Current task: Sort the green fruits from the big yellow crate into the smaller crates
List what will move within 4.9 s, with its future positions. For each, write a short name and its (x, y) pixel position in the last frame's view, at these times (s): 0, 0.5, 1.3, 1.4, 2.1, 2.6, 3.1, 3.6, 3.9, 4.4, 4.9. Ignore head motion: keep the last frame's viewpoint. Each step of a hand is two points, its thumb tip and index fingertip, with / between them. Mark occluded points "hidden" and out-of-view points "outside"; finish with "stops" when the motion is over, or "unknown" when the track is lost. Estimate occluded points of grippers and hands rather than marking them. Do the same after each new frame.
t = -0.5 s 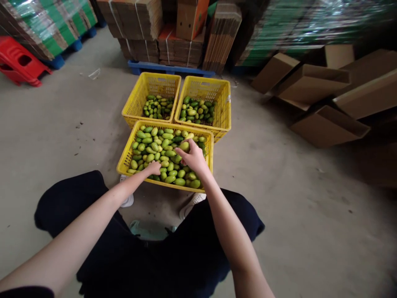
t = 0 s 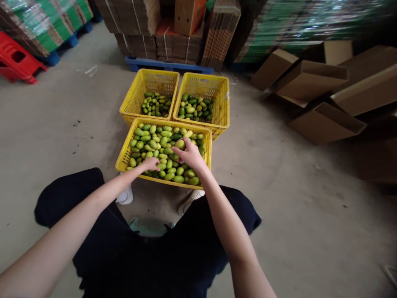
small yellow-green mango: (180, 144) (171, 146) (171, 137) (169, 138) (164, 149) (168, 141) (174, 145) (175, 145) (174, 146) (173, 146) (176, 152)
green mango: hidden (151, 134) (158, 136) (155, 137) (152, 148) (156, 141) (146, 137) (150, 141) (146, 142) (148, 141) (146, 144)
left hand: (160, 171)/(159, 167) (154, 142)/(154, 132) (162, 145)/(162, 131) (160, 146)/(160, 131) (156, 137)/(158, 146) (160, 149)/(156, 135) (148, 127)/(154, 130) (152, 127)/(157, 131) (150, 126)/(154, 134) (148, 127)/(152, 133) (149, 133)/(150, 136)
right hand: (172, 148)/(176, 145) (164, 151)/(173, 144) (167, 145)/(176, 130) (164, 148)/(172, 131) (163, 142)/(165, 143) (163, 148)/(174, 132) (175, 136)/(171, 136) (175, 129)/(169, 139) (175, 130)/(171, 140) (174, 129)/(171, 139) (173, 137)/(175, 141)

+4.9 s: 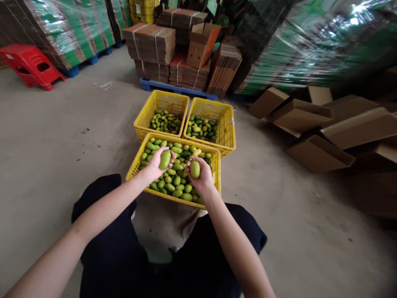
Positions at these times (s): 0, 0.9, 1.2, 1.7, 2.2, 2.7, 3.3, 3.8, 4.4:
small yellow-green mango: (195, 170) (189, 169) (192, 166) (190, 166) (194, 166) (187, 161) (179, 154) (182, 161) (176, 163)
green mango: (165, 159) (169, 161) (168, 158) (168, 160) (166, 159) (177, 162) (203, 161) (197, 165) (193, 170)
left hand: (168, 148)/(171, 152) (166, 151)/(173, 152) (173, 149)/(173, 151) (169, 151)/(173, 151) (170, 150)/(172, 152) (172, 153)/(178, 151) (187, 162)/(186, 149) (189, 168)/(193, 159) (177, 153)/(182, 164)
right hand: (193, 155)/(194, 159) (189, 155)/(189, 159) (190, 155)/(190, 156) (191, 154)/(190, 158) (197, 153)/(192, 157) (167, 163)/(173, 155) (198, 158)/(201, 155) (188, 163)/(192, 161) (189, 158)/(185, 164)

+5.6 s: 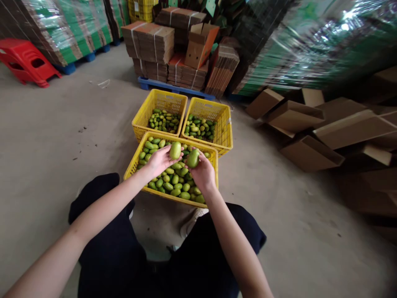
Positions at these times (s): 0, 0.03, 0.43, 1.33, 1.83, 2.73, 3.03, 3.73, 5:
small yellow-green mango: (176, 150) (176, 151) (169, 155) (169, 155) (167, 156) (173, 156) (178, 155) (181, 153) hidden
green mango: (193, 158) (193, 158) (196, 165) (194, 163) (194, 165) (189, 165) (191, 161) (193, 156) (195, 173)
left hand: (174, 145)/(179, 145) (174, 145)/(180, 146) (174, 141)/(175, 154) (169, 145)/(172, 149) (174, 146)/(171, 150) (171, 154)/(176, 151) (179, 153)/(179, 148) (183, 162)/(185, 146) unknown
right hand: (197, 153)/(195, 150) (197, 152)/(194, 150) (195, 152)/(194, 158) (199, 148)/(191, 155) (188, 156)/(193, 159) (192, 162)/(189, 157) (194, 155)/(194, 154) (190, 162)/(196, 149) (189, 168)/(188, 167)

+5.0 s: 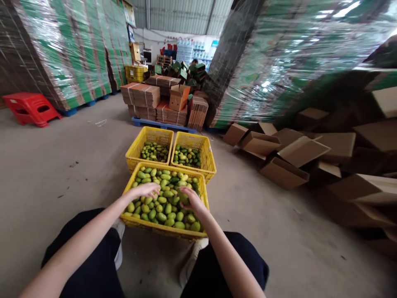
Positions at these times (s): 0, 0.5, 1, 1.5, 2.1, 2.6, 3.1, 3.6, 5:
green mango: (184, 196) (189, 175) hidden hidden hidden hidden hidden hidden hidden
light green mango: hidden hidden hidden hidden (164, 184) (157, 177) (152, 176) (163, 174) (161, 177)
large yellow-green mango: hidden hidden hidden hidden hidden hidden (170, 194) (177, 177) (174, 179)
right hand: (179, 192)/(177, 191) (193, 166)/(195, 169) (174, 208)/(173, 203) (170, 197)/(169, 194) (169, 182)/(167, 186) (169, 200)/(167, 199) (170, 198)/(171, 193) (172, 183)/(176, 174) (170, 185)/(178, 175)

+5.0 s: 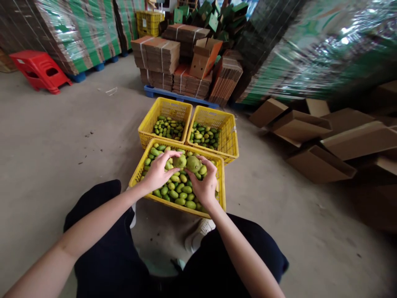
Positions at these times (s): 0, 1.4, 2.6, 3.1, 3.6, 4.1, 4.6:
light green mango: (179, 161) (168, 158) (172, 158) (172, 159) (171, 161) (171, 159) (176, 158)
large yellow-green mango: (194, 164) (203, 167) (201, 169) (200, 169) (203, 168) (200, 165) (199, 163)
left hand: (181, 168)/(180, 157) (172, 148)/(174, 152) (169, 149)/(178, 152) (173, 147)/(177, 153) (171, 150)/(175, 155) (169, 150)/(174, 151) (173, 151)/(184, 153)
right hand: (189, 169)/(199, 160) (204, 151)/(200, 157) (199, 156)/(197, 156) stops

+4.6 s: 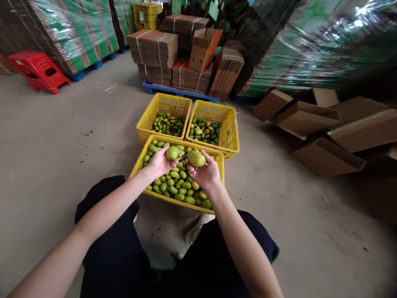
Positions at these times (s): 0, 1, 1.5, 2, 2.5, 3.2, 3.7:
light green mango: (172, 153) (179, 150) (176, 154) (179, 149) (172, 146) (164, 151) (163, 151)
large yellow-green mango: (196, 158) (193, 151) (188, 160) (192, 150) (203, 155) (201, 163) (201, 164)
left hand: (169, 146)/(180, 149) (181, 154)/(184, 144) (176, 147)/(178, 154) (183, 156)/(182, 146) (166, 136)/(175, 139) (161, 143)/(169, 143) (165, 144)/(169, 145)
right hand: (199, 151)/(191, 153) (190, 156)/(196, 146) (190, 148)/(184, 160) (188, 157)/(198, 145) (210, 149)/(200, 148) (204, 150)/(199, 153) (202, 153)/(200, 153)

